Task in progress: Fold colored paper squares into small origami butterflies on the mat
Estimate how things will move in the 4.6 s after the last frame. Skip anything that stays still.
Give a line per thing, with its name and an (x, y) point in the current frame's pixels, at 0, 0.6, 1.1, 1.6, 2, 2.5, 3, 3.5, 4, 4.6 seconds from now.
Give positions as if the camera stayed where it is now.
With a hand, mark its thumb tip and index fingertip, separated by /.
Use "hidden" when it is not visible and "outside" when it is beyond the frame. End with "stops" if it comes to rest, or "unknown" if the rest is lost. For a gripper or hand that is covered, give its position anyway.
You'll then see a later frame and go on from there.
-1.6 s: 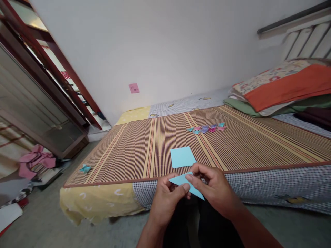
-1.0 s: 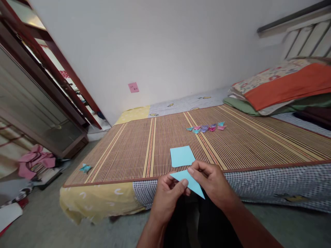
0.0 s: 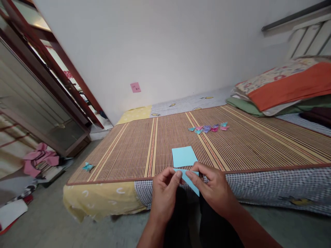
light blue folded paper: (189, 179) (189, 182) (189, 177) (177, 170) (172, 166) (191, 175) (192, 175) (190, 173) (186, 175) (179, 169)
left hand: (182, 170)/(182, 180) (177, 168)/(181, 182) (192, 179)/(192, 186) (183, 172)/(182, 172) (173, 167)/(172, 169) (191, 176)/(190, 181) (192, 177)/(188, 178) (189, 175)/(190, 179) (194, 177)/(187, 172) (184, 174)/(179, 171)
right hand: (187, 171)/(193, 183) (187, 172)/(192, 185) (186, 166)/(192, 179) (182, 178)/(193, 186) (187, 178)/(192, 188) (192, 163)/(194, 173) (193, 163)/(193, 172) (191, 164)/(190, 170) (190, 164)/(191, 174) (185, 173)/(187, 154)

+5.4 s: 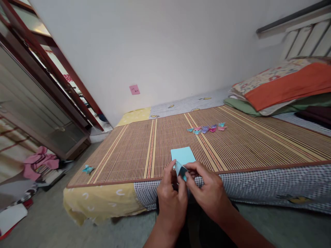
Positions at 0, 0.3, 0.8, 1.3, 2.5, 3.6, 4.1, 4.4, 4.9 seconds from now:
light blue folded paper: (181, 170) (182, 170) (187, 178) (190, 175) (190, 180) (193, 185) (195, 186) (195, 184) (196, 190)
left hand: (178, 176)/(176, 161) (179, 178)/(180, 163) (181, 179)/(183, 166) (184, 185)/(187, 173) (181, 180)/(183, 175) (186, 185)/(189, 184) (188, 189)/(189, 185) (185, 176)/(184, 173) (191, 178)/(195, 169)
right hand: (188, 172)/(184, 170) (188, 172)/(183, 168) (191, 173)/(184, 170) (192, 171)/(188, 167) (194, 172)/(184, 170) (192, 174)/(188, 172) (194, 175)/(194, 176) (195, 174)/(191, 176) (193, 178)/(190, 178)

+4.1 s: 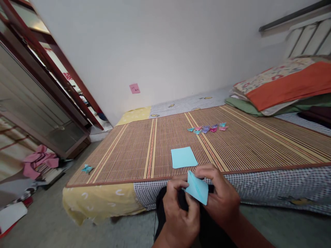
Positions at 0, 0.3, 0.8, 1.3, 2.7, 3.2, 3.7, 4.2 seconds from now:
light blue folded paper: (197, 188) (197, 186) (197, 192) (195, 187) (175, 135) (176, 135) (175, 136) (175, 138)
left hand: (188, 191)/(189, 187) (186, 178)/(185, 174) (192, 180)/(197, 171) (188, 175)/(189, 170) (174, 133)/(171, 132) (172, 132)/(172, 135) stops
right hand: (195, 177)/(195, 178) (196, 176)/(192, 178) (194, 180)/(191, 180) (193, 177)/(191, 175) (176, 131)/(175, 132) (177, 130)/(175, 131) (177, 131)/(176, 132) (176, 133)/(177, 134)

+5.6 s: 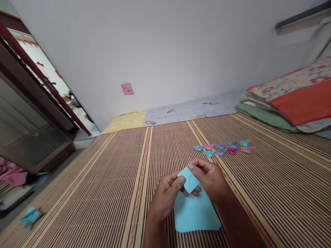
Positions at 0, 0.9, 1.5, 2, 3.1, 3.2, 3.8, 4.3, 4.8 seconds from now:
light blue folded paper: (189, 180) (179, 174) (178, 177) (176, 177) (180, 181) (180, 180) (173, 173) (167, 169) (168, 168)
left hand: (187, 174)/(194, 183) (182, 171)/(184, 182) (178, 169)/(179, 180) (176, 168)/(176, 173) (177, 170)/(177, 175) (176, 169)/(175, 176) (167, 164)/(167, 171) (164, 163)/(161, 168) (162, 162)/(160, 168)
right hand: (187, 163)/(189, 174) (187, 165)/(187, 175) (184, 169)/(185, 176) (182, 171)/(185, 177) (183, 174)/(186, 183) (182, 172)/(185, 182) (178, 174)/(182, 185) (181, 168)/(182, 177) (176, 170)/(178, 177)

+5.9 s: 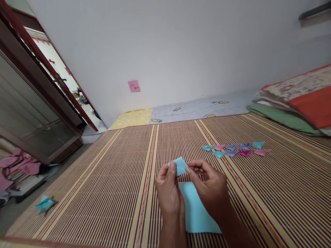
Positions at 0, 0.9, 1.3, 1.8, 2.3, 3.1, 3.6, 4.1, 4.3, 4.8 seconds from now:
light blue folded paper: (179, 167) (183, 173) (187, 184) (188, 173) (184, 173) (195, 180) (195, 183) (199, 183) (199, 183) (196, 178)
left hand: (175, 161)/(175, 167) (175, 163)/(177, 173) (184, 166)/(183, 178) (189, 169)/(188, 168) (188, 169)/(187, 174) (188, 171)/(198, 188) (195, 172)/(191, 183) (196, 187)/(199, 175) (196, 191)/(198, 175) (193, 186)/(194, 173)
right hand: (187, 167)/(187, 167) (179, 176)/(185, 185) (186, 173)/(194, 187) (192, 165)/(198, 180) (189, 168)/(191, 173) (193, 164)/(195, 173) (191, 167)/(194, 175) (194, 165)/(197, 172) (194, 165)/(197, 172) (196, 161)/(193, 167)

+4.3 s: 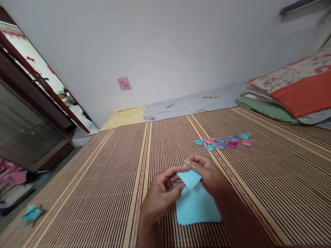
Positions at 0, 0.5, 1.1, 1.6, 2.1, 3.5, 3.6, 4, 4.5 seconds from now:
light blue folded paper: (190, 177) (186, 173) (174, 166) (175, 167) (173, 168) (172, 172) (172, 172) (171, 170) (172, 169)
left hand: (187, 185)/(189, 169) (183, 181)/(184, 168) (173, 174)/(173, 163) (173, 174)/(174, 165) (172, 171)/(175, 166) (170, 167)/(168, 173) (169, 166)/(167, 173) stops
right hand: (184, 161)/(188, 167) (186, 156)/(184, 162) (182, 169)/(178, 162) (183, 168)/(179, 164) (179, 167)/(176, 169) (174, 167)/(176, 171) (173, 169)/(177, 170) (175, 167)/(179, 172) (176, 165)/(180, 172)

